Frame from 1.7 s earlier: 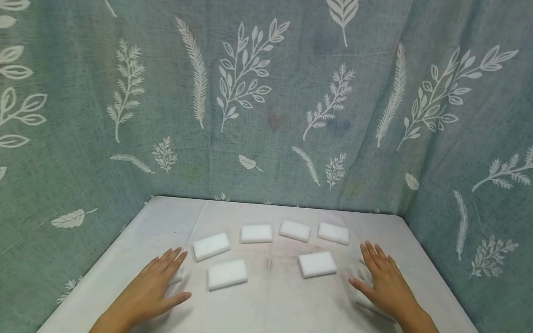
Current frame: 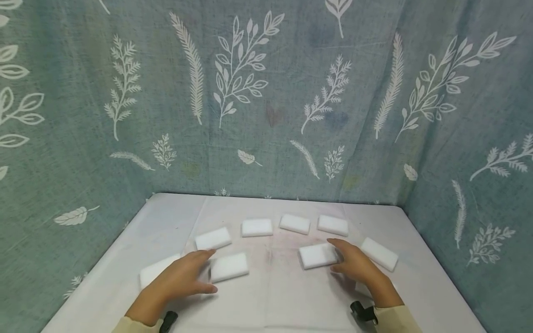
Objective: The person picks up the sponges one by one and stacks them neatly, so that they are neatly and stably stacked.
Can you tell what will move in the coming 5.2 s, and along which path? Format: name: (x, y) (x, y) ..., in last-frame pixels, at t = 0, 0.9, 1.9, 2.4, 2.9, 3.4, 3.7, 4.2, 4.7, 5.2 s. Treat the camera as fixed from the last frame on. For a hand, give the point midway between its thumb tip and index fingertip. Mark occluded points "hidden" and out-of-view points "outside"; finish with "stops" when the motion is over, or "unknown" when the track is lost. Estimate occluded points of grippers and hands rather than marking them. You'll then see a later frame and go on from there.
white rectangular sponge: (318, 255) (316, 257) (298, 264) (288, 269) (284, 272) (282, 277) (281, 279) stops
white rectangular sponge: (229, 267) (233, 264) (243, 255) (252, 250) (266, 250) (274, 258) (277, 261) (279, 265) stops
left hand: (207, 267) (213, 263) (224, 255) (232, 251) (245, 252) (253, 258) (257, 261) (258, 263) stops
right hand: (318, 252) (316, 254) (299, 262) (289, 266) (284, 272) stops

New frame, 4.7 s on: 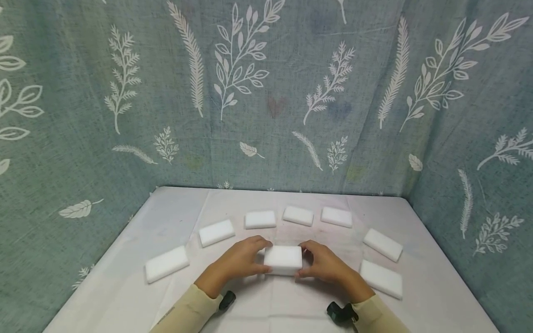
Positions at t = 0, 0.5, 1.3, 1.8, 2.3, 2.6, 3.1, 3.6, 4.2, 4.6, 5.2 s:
white rectangular sponge: (167, 264) (167, 264) (167, 264) (167, 264) (167, 264) (167, 264) (167, 264) (167, 264) (167, 264) (176, 257) (175, 257)
left hand: (262, 256) (262, 258) (262, 258) (261, 258) (261, 258) (260, 258) (253, 252) (223, 246) (176, 250) (169, 256) (163, 260)

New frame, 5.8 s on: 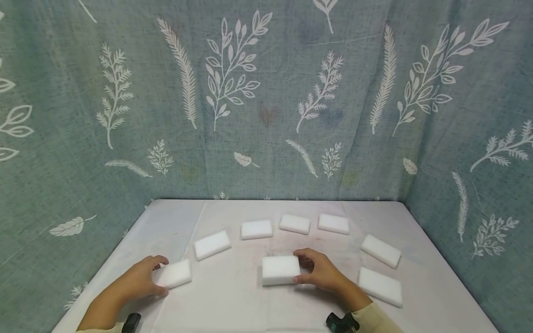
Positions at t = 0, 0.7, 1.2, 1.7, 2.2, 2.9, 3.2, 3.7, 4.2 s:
white rectangular sponge: (173, 274) (190, 269) (204, 265) (221, 267) (229, 262) (247, 254) (252, 254) (262, 257) (268, 261)
left hand: (160, 277) (174, 271) (190, 266) (205, 266) (214, 261) (232, 255) (237, 254) (246, 256) (252, 259)

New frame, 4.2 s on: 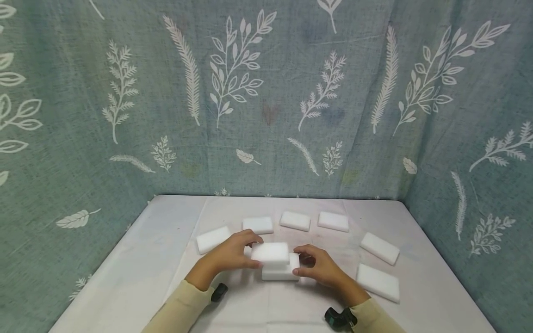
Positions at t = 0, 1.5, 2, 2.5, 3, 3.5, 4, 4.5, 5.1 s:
white rectangular sponge: (270, 253) (281, 258) stops
left hand: (253, 254) (262, 256) (262, 260) (262, 259) (262, 260) (261, 260) (250, 256) (226, 245) (208, 237)

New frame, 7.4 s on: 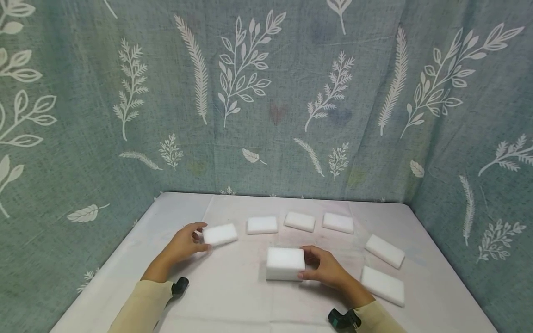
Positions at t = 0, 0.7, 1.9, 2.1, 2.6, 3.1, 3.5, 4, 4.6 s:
white rectangular sponge: (220, 235) (223, 227) (262, 236) (265, 238) (276, 244) (280, 247) (285, 250) (286, 252) (287, 254)
left hand: (200, 234) (203, 230) (240, 237) (243, 239) (252, 244) (257, 247) (261, 250) (263, 251) (264, 254)

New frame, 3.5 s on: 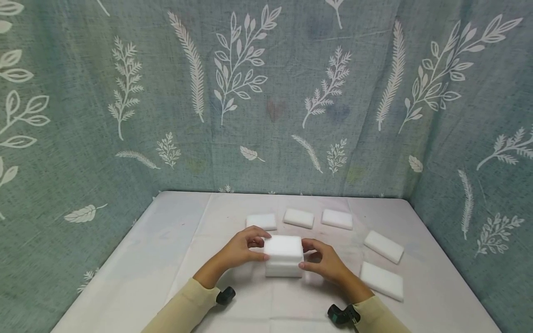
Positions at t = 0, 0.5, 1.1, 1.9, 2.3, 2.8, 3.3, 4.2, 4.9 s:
left hand: (260, 247) (261, 249) (263, 252) (263, 253) (263, 254) (263, 253) (263, 252) (244, 226) (243, 219)

